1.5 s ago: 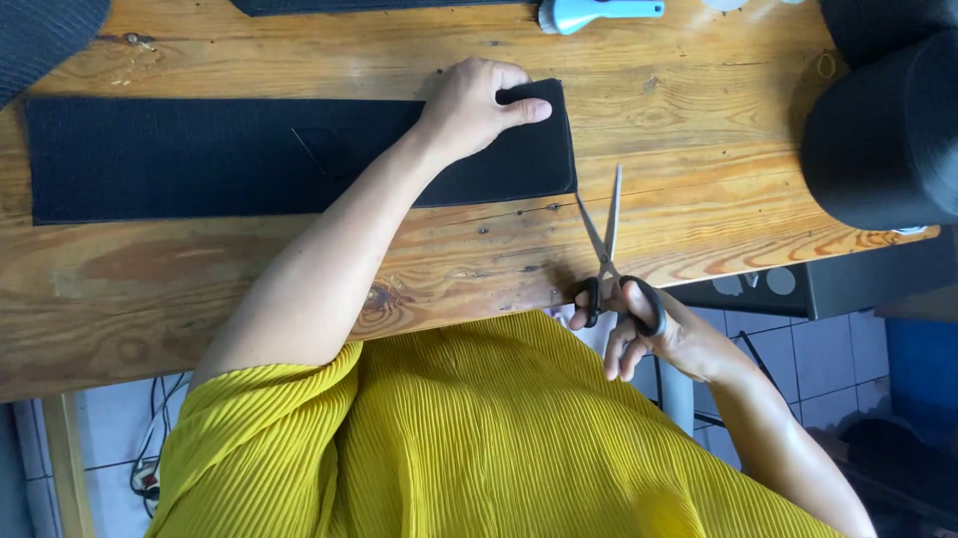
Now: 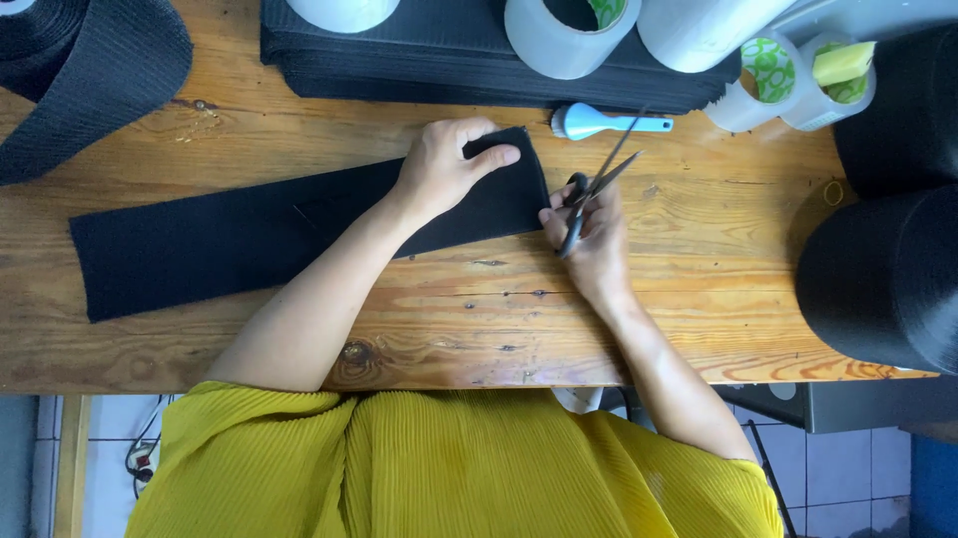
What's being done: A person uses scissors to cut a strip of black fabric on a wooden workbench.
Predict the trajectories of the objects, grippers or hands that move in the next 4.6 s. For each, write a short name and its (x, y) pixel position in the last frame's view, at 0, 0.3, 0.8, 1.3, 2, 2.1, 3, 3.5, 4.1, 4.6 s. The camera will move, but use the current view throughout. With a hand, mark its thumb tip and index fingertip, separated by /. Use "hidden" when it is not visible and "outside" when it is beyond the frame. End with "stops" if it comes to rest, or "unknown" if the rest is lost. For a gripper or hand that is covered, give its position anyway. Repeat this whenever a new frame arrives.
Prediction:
black-handled scissors: (588, 194) (567, 210) (571, 210) (576, 262) (557, 243) (555, 239) (544, 208) stops
black fabric strip: (314, 227) (308, 230) (313, 234) (295, 227) (299, 221) stops
left hand: (513, 139)/(502, 142) (514, 158)/(496, 161) (541, 192)/(519, 173) (509, 190)/(517, 169) (512, 178)/(516, 163) (512, 177)/(516, 159) (495, 149)/(493, 129) (495, 153)/(488, 139) (497, 151)/(497, 128) (495, 150)/(498, 126)
right hand: (540, 210)/(567, 192) (531, 221)/(557, 203) (532, 224)/(557, 205) (554, 294)/(561, 281) (533, 295)/(553, 270) (531, 293)/(557, 269) (526, 253)/(553, 229) (524, 256)/(556, 230) (528, 258)/(562, 228) (530, 261)/(570, 231)

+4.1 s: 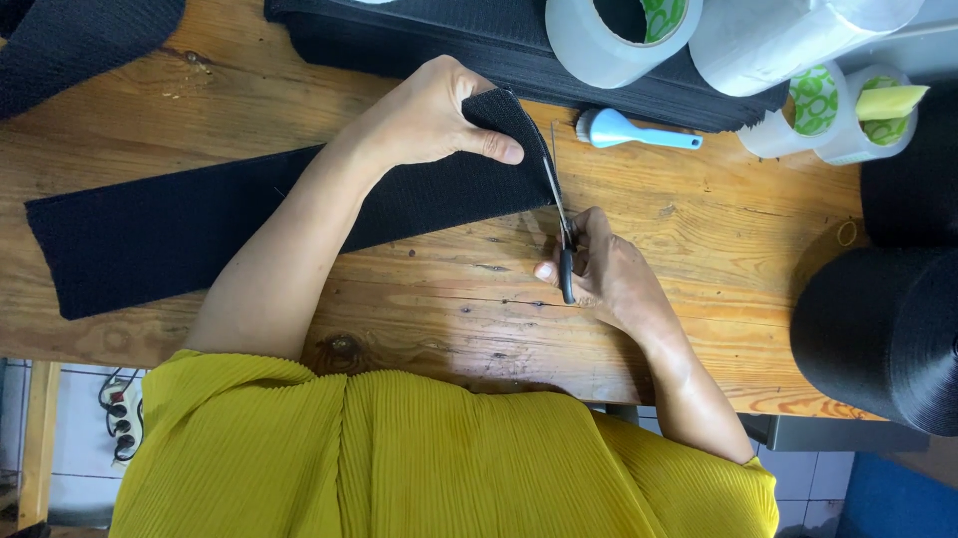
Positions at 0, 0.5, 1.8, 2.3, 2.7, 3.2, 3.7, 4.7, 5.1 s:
right hand: (536, 271)/(575, 242) (537, 272)/(582, 246) (541, 269)/(591, 239) (542, 270)/(590, 233) (540, 272)/(592, 234) (543, 271)/(595, 240) (543, 270)/(594, 235) (551, 289)/(594, 248) (546, 294)/(584, 249)

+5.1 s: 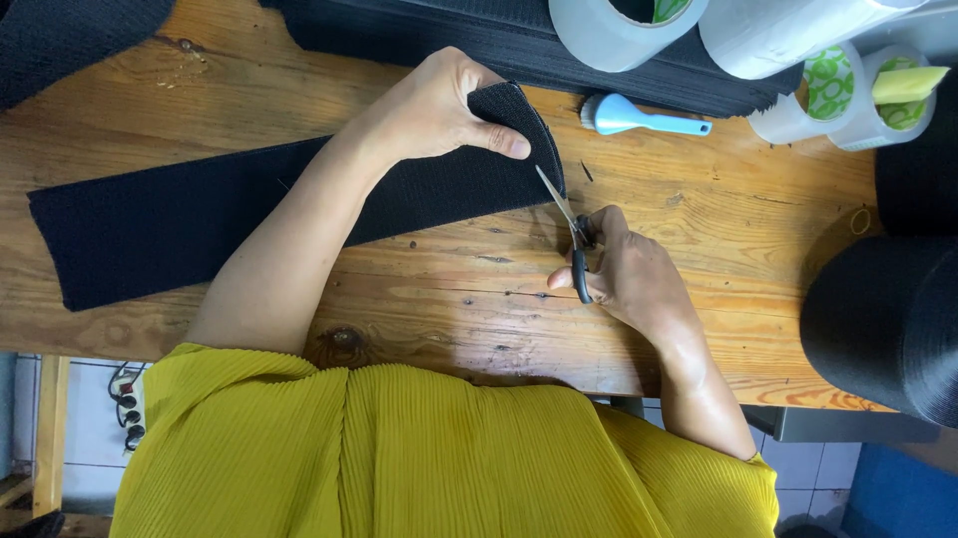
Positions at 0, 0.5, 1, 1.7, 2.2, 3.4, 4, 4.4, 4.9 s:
right hand: (549, 287)/(589, 240) (544, 280)/(591, 238) (543, 282)/(592, 239) (543, 278)/(592, 236) (541, 277)/(592, 238) (543, 269)/(595, 237) stops

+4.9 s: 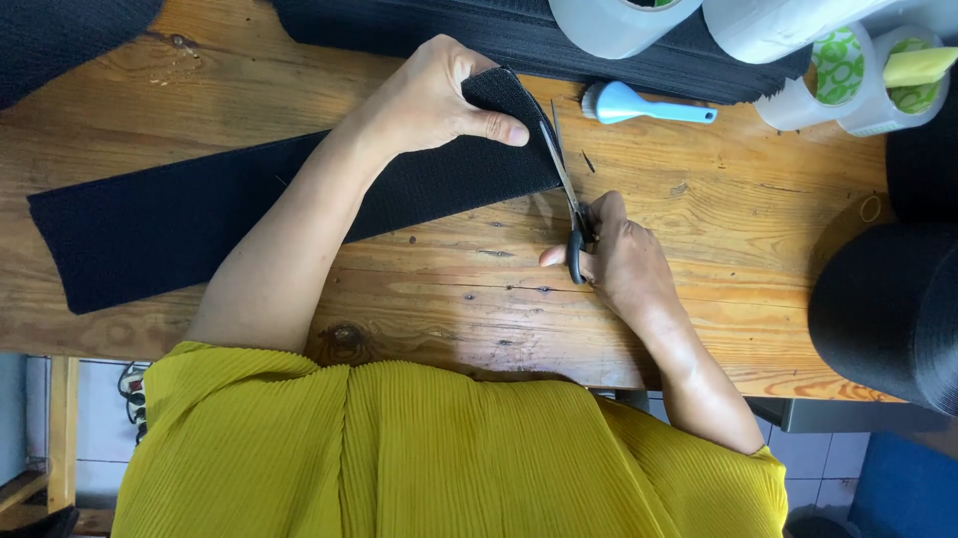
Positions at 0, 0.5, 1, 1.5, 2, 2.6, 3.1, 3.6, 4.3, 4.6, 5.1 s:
black-handled scissors: (573, 200) (574, 199) (573, 198) (573, 198) (573, 196) (575, 195) (575, 195) (576, 193) (576, 191) (579, 193) (595, 206)
left hand: (528, 144)/(529, 119) (528, 152)/(530, 129) (529, 150)/(534, 123) (529, 155)/(533, 128) (530, 152)/(525, 131) (532, 157)/(543, 126) (533, 156)/(546, 120) (532, 158)/(545, 122) (533, 161)/(535, 140) stops
right hand: (542, 260)/(601, 225) (545, 258)/(600, 223) (543, 257)/(602, 224) (541, 259)/(599, 222) (544, 253)/(602, 221) (545, 252)/(608, 217) (546, 249)/(606, 218) (546, 245)/(607, 216) (546, 244)/(609, 211) (552, 240)/(607, 218) (563, 261)/(606, 219)

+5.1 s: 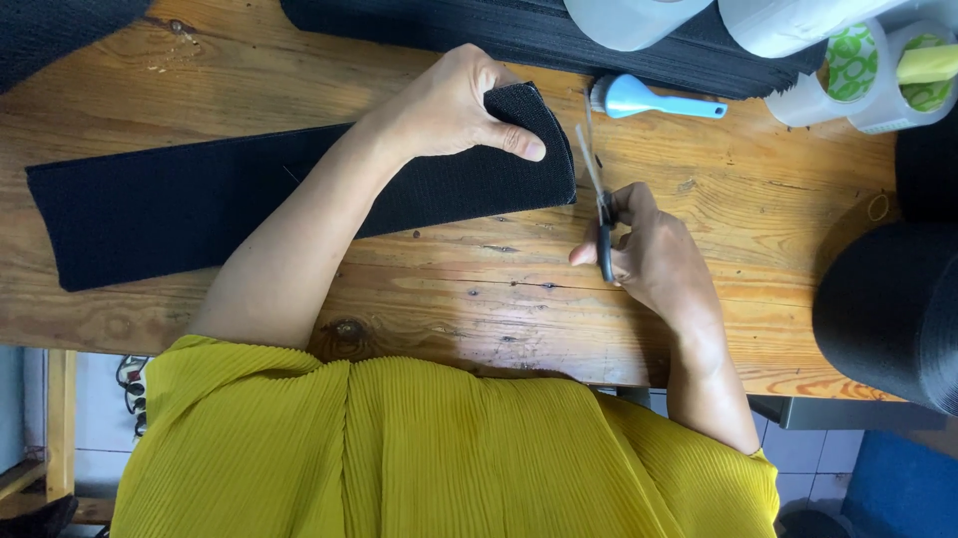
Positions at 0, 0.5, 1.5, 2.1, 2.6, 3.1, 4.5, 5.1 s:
black-handled scissors: (602, 202) (582, 199) (578, 198) (578, 195) (578, 194) (578, 191) stops
left hand: (543, 160)/(540, 139) (543, 160)/(550, 135) (542, 159)/(545, 135) (539, 157)/(540, 136) (539, 158)/(545, 132) (536, 152)/(533, 132) (538, 168)/(558, 128) (537, 164)/(539, 137)
right hand: (569, 258)/(612, 216) (553, 267)/(605, 224) (548, 265)/(608, 226) (551, 261)/(609, 223) (548, 257)/(608, 217) (550, 250)/(611, 216) (544, 243)/(607, 209) (548, 239)/(611, 211)

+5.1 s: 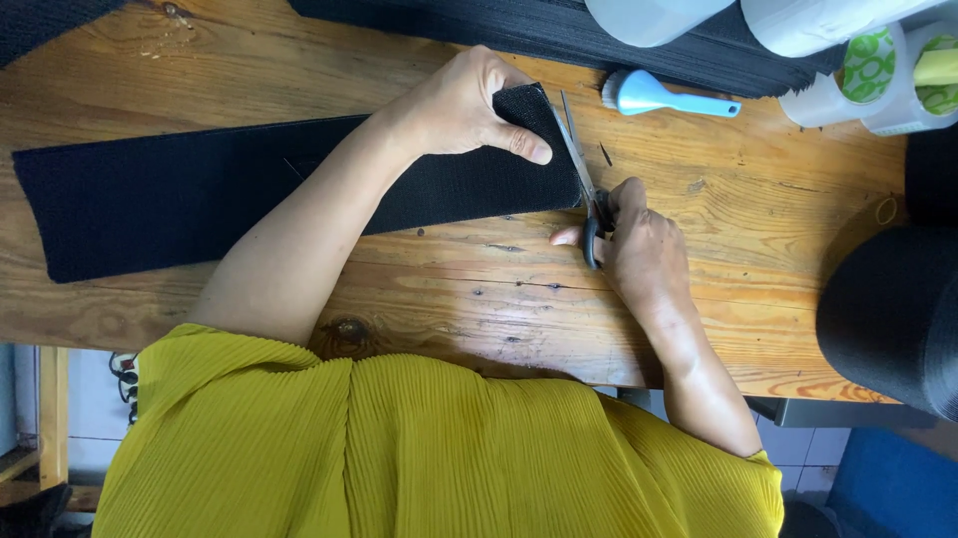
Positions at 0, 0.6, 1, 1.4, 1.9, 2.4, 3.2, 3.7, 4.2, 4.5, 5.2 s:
black-handled scissors: (587, 184) (587, 179) (588, 177) (588, 176) (624, 175) (604, 198) (586, 193) (585, 193) (583, 190) stops
left hand: (549, 162)/(552, 134) (549, 165)/(558, 139) (548, 166)/(560, 139) (551, 170)/(562, 144) (554, 179)/(564, 154) (556, 166)/(574, 132) (550, 165)/(561, 137) stops
right hand: (555, 238)/(620, 210) (555, 230)/(624, 202) (556, 226)/(624, 199) (558, 219)/(624, 194) (589, 223)/(635, 191) (575, 258)/(632, 221) (558, 255)/(621, 218) (553, 257)/(621, 218) (550, 250)/(621, 220) (554, 245)/(624, 217) (552, 239)/(626, 208)

